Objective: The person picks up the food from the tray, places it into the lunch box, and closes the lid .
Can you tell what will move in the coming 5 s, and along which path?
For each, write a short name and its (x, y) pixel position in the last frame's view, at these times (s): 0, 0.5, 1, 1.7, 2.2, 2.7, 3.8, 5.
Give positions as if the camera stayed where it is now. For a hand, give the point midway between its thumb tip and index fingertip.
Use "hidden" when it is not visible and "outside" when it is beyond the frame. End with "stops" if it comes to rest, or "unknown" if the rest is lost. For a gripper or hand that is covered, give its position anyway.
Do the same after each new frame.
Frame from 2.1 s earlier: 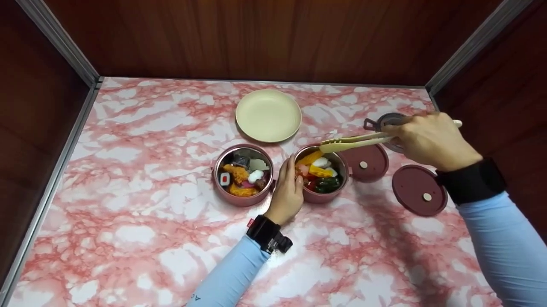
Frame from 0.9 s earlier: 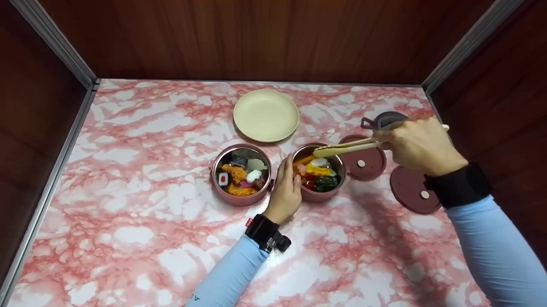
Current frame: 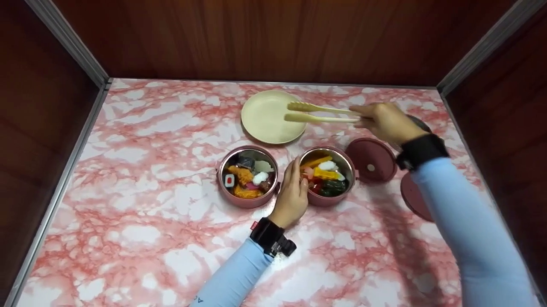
pale yellow tongs: (333, 114) (302, 112) (295, 115) stops
maroon round lid with white valve: (371, 159) (371, 159) (371, 159) (371, 159) (371, 159) (374, 161) (375, 145) (287, 164)
left hand: (306, 165) (305, 164) (306, 164) (306, 165) (305, 166) (305, 166) (307, 157) (260, 146)
right hand: (355, 114) (320, 115) (312, 117) (391, 131) (401, 167) (395, 173) (404, 147) (318, 158)

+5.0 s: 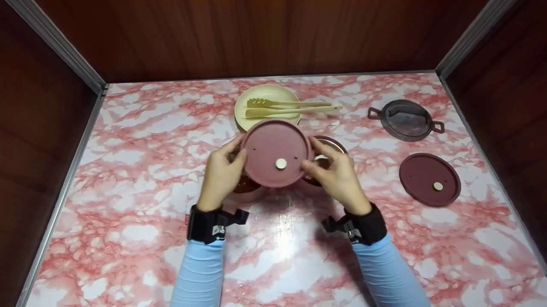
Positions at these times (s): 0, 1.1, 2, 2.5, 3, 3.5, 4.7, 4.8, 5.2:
maroon round lid with white valve: (275, 153) (241, 166) (242, 166) (240, 165) (241, 165) (240, 166) (244, 168) stops
left hand: (250, 139) (221, 157) (222, 154) (232, 150) (237, 162) (237, 161) (242, 165) stops
right hand: (309, 148) (269, 165) (270, 167) (263, 159) (257, 163) (255, 161) (259, 162) stops

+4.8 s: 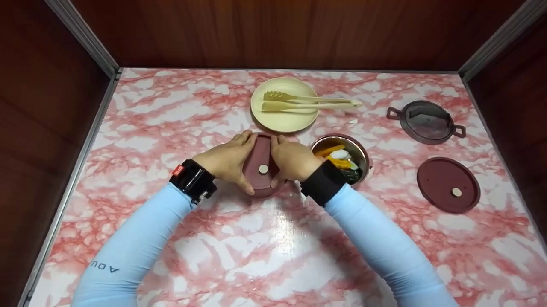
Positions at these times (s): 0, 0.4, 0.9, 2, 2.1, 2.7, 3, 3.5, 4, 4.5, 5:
maroon round lid with white valve: (449, 184) (449, 184) (449, 184) (448, 184) (448, 183) (434, 154) (410, 143) (360, 150) (342, 155) (340, 161) (341, 160)
left hand: (260, 159) (261, 161) (270, 150) (318, 157) (319, 157) (319, 156) (320, 155) (323, 149) (326, 154) (329, 162) (330, 161)
right hand: (276, 157) (277, 158) (321, 137) (477, 177) (477, 177) (465, 153) (440, 143) (391, 140) (369, 143) (369, 150) (370, 151)

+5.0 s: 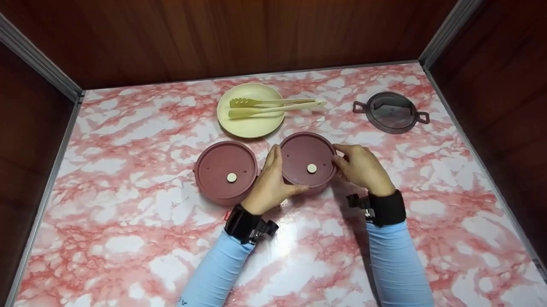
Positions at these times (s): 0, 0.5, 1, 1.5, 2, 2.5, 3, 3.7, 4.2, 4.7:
right hand: (335, 147) (339, 147) (337, 151) (337, 147) (335, 146) (336, 147) (339, 142) (341, 137) (338, 144) (337, 147)

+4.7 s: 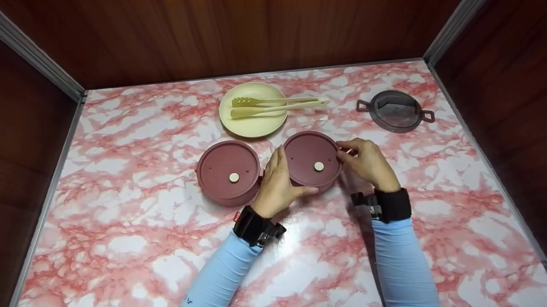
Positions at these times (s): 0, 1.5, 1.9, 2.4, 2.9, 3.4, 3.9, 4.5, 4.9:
left hand: (302, 163) (307, 155) (309, 159) (310, 158) (301, 144) (287, 153) stops
right hand: (340, 147) (327, 152) (324, 155) (324, 155) (337, 140) (338, 148) (340, 148) (343, 156) (343, 159)

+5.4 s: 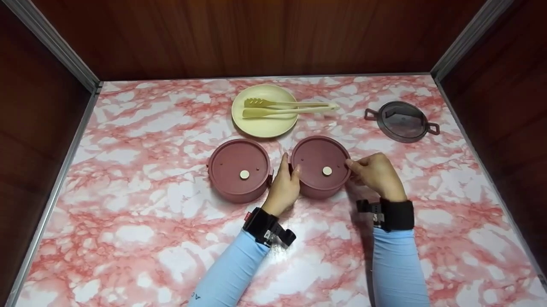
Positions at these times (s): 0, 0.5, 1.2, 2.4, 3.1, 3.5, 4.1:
maroon round lid with white valve: (239, 166) (239, 166) (239, 166) (239, 166) (239, 167) (239, 167) (257, 151)
maroon round lunch box tier with sushi and fried food: (240, 175) (240, 175) (240, 175) (240, 175) (240, 175) (240, 176) (256, 161)
left hand: (296, 156) (296, 157) (295, 159) (213, 143) (219, 153) (218, 157) (227, 142)
right hand: (350, 164) (350, 164) (349, 161) (274, 174) (275, 163) (273, 167) (298, 146)

